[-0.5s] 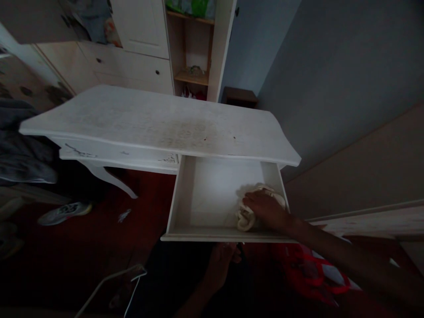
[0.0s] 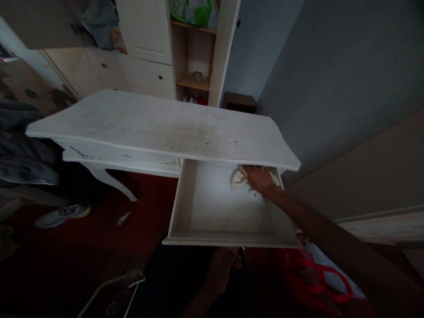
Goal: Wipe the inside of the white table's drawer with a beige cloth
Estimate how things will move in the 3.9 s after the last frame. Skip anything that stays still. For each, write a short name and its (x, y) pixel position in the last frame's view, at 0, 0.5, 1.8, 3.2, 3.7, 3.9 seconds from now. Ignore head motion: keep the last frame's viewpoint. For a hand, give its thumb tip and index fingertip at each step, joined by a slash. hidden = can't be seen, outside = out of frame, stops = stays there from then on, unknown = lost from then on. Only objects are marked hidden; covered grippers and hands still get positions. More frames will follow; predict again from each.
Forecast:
beige cloth: (248, 180) (238, 179) (199, 212) (202, 200) (187, 195) (186, 205)
right hand: (250, 173)/(244, 168) (240, 176)/(233, 167) (194, 223)/(186, 221) (195, 179)/(189, 176) (179, 178)/(179, 163) (173, 204)/(166, 186)

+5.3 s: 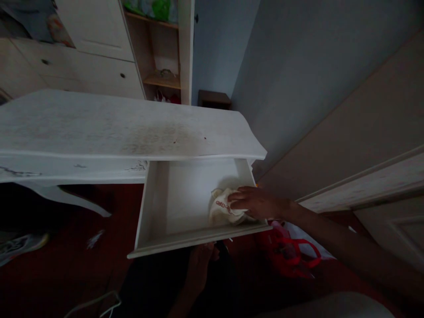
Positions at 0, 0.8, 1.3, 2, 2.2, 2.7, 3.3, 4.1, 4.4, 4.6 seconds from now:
beige cloth: (226, 206) (221, 175) (223, 177) (228, 197) (233, 186) (229, 177) (230, 204) (213, 186) (188, 187) (175, 189)
white table drawer: (197, 204) (198, 205) (199, 205) (199, 206) (200, 206) (201, 206) (202, 203) (203, 203) stops
right hand: (243, 210)/(229, 212) (224, 171)/(217, 170) (243, 183)/(227, 177) (249, 206)/(233, 198) (252, 196)/(237, 187) (241, 171)/(232, 165) (237, 206)/(229, 193) (209, 171)/(212, 168) (181, 173)/(182, 166) (160, 176)/(161, 172)

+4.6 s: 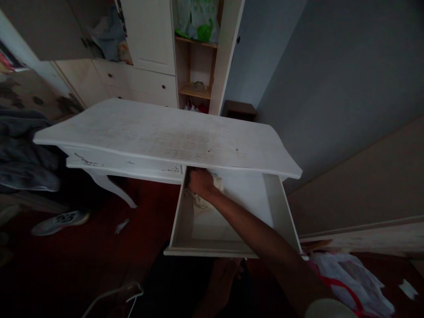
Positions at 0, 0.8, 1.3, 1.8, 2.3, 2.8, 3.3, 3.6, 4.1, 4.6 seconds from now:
beige cloth: (203, 194) (202, 224) (204, 232) (259, 236) (257, 215) (242, 191) (214, 186) (199, 191) (217, 216) (262, 133)
right hand: (191, 180)/(191, 176) (188, 228)/(185, 223) (204, 238)/(189, 238) (269, 244)/(255, 244) (264, 207)/(256, 199) (253, 175)/(260, 172) (225, 168)/(231, 163) (196, 170)/(201, 164) (220, 204)/(213, 192) (273, 117)/(271, 103)

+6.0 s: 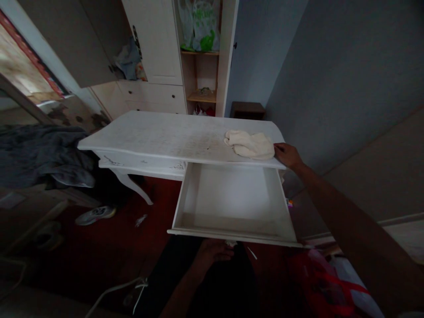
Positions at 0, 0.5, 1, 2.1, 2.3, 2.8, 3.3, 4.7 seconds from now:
beige cloth: (250, 144) (250, 144) (250, 144) (250, 144) (250, 144) (250, 144) (250, 144) (237, 142)
white table drawer: (233, 202) (233, 202) (233, 201) (231, 178) (230, 174) (231, 172) (231, 171) (226, 171)
left hand: (227, 246)/(230, 244) (224, 244)/(232, 247) (232, 235)/(237, 242) (229, 187)/(236, 192) (229, 180)/(234, 182) (229, 170)/(232, 172) (229, 169)/(231, 171) (174, 137)/(177, 139)
right hand: (273, 148)/(269, 148) (273, 149)/(269, 148) (273, 149)/(269, 148) (273, 150)/(268, 148) (273, 150)/(269, 147) (273, 149)/(269, 147) (273, 149)/(269, 147) (232, 151)/(236, 136)

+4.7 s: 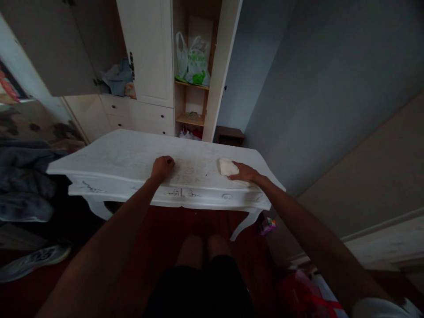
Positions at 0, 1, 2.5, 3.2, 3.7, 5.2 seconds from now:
beige cloth: (232, 169) (198, 200) hidden (192, 204) (240, 207) (231, 172)
right hand: (229, 178)/(230, 163) (198, 206)/(197, 189) unknown

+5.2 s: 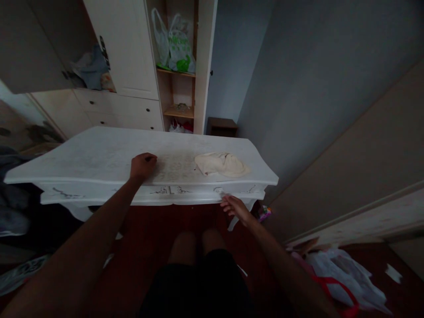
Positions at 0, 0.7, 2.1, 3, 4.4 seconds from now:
white table drawer: (217, 191) (218, 190) (219, 205) (220, 220) (222, 228)
left hand: (154, 159)/(157, 159) (154, 159)/(156, 160) (155, 160)/(156, 160) (155, 160)/(156, 160) (229, 171)/(227, 153)
right hand: (225, 196)/(223, 200) (219, 188)/(214, 192) (222, 217)/(217, 226) (225, 252)/(218, 262) (218, 271)/(214, 264)

